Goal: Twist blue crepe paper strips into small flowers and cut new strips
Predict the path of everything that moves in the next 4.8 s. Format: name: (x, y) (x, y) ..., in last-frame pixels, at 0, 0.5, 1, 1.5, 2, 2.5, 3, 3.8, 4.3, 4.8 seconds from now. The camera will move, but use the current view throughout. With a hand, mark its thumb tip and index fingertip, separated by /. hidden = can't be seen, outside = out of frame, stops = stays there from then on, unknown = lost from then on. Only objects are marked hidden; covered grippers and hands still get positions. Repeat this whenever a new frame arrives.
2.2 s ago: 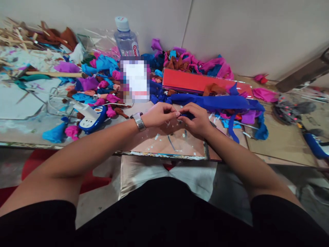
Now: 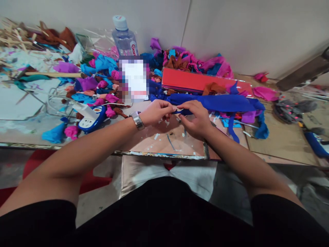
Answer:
left hand: (177, 109)/(172, 115) (179, 108)/(172, 114) (179, 112)/(174, 116) (180, 116)/(175, 120) (182, 115)/(176, 119) (182, 112)/(174, 110) (181, 108)/(173, 111) (182, 110)/(178, 110) (180, 112)/(176, 112) (177, 108)/(174, 110)
right hand: (180, 115)/(177, 109) (180, 114)/(177, 111) (180, 115)/(178, 114) (179, 117)/(173, 113) (180, 114)/(178, 114) (176, 120)/(176, 115) (178, 116)/(179, 114) (177, 119)/(176, 116) (180, 114)/(178, 110) (179, 116)/(177, 109)

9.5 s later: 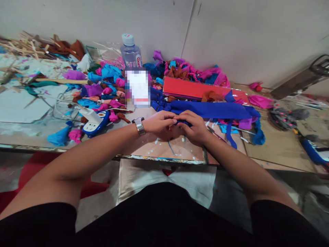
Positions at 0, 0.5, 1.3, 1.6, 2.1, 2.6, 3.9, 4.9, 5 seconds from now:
left hand: (178, 123)/(173, 128) (181, 119)/(176, 123) (179, 121)/(173, 127) (182, 121)/(176, 126) (182, 117)/(175, 122) (181, 115)/(174, 120) (183, 119)/(177, 124) (181, 114)/(173, 121) (180, 114)/(173, 122)
right hand: (178, 124)/(173, 119) (177, 123)/(179, 115) (177, 124)/(174, 117) (179, 122)/(177, 117) (179, 121)/(180, 116) (179, 121)/(181, 119) (178, 122)/(178, 117) stops

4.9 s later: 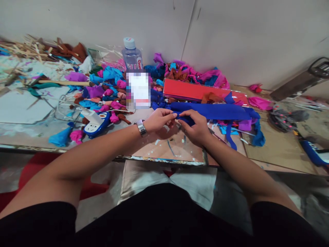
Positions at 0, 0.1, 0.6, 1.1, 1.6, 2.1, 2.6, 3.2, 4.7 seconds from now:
left hand: (181, 115)/(173, 123) (179, 116)/(173, 123) (177, 120)/(173, 126) (177, 123)/(173, 128) (180, 121)/(174, 125) (178, 120)/(174, 125) (180, 121)/(174, 126) (182, 122)/(174, 125) (177, 122)/(172, 126)
right hand: (178, 122)/(179, 116) (179, 121)/(179, 118) (177, 124)/(175, 116) (178, 126)/(172, 119) (179, 123)/(174, 116) (178, 123)/(178, 119) stops

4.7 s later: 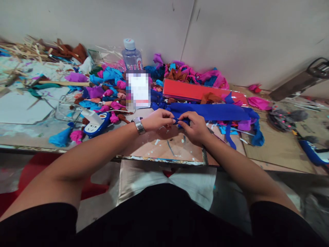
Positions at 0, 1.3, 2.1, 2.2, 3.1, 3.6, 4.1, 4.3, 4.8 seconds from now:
left hand: (176, 122)/(172, 126) (180, 121)/(175, 123) (178, 120)/(174, 122) (178, 122)/(174, 123) (179, 120)/(174, 121) (179, 127)/(173, 127) (179, 130)/(173, 131) (181, 124)/(175, 126) (178, 122)/(173, 123)
right hand: (178, 122)/(179, 120) (177, 125)/(176, 118) (178, 123)/(179, 121) (177, 124)/(177, 119) (180, 121)/(181, 120) (178, 127)/(171, 122) (177, 130)/(172, 126) (178, 125)/(176, 121) (178, 124)/(179, 123)

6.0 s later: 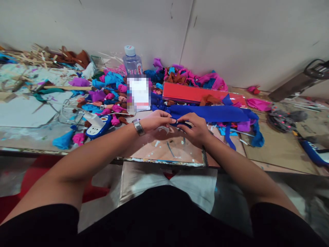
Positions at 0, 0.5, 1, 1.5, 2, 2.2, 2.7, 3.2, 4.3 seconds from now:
small blue crepe paper strip: (180, 124) (180, 127) (179, 128) (178, 131) (179, 129) (179, 128) stops
left hand: (178, 122)/(170, 124) (177, 128)/(172, 130) (177, 129)/(174, 131) (176, 136)/(174, 136) (179, 124)/(175, 127) (179, 125)/(175, 125) (179, 124)/(179, 116) (177, 123)/(176, 116) (179, 124)/(178, 118)
right hand: (177, 126)/(177, 122) (176, 129)/(177, 127) (176, 131)/(170, 124) (175, 135)/(167, 129) (178, 128)/(177, 123) (178, 127)/(178, 122) (177, 127)/(180, 123) (178, 127)/(180, 124) (178, 127)/(176, 120)

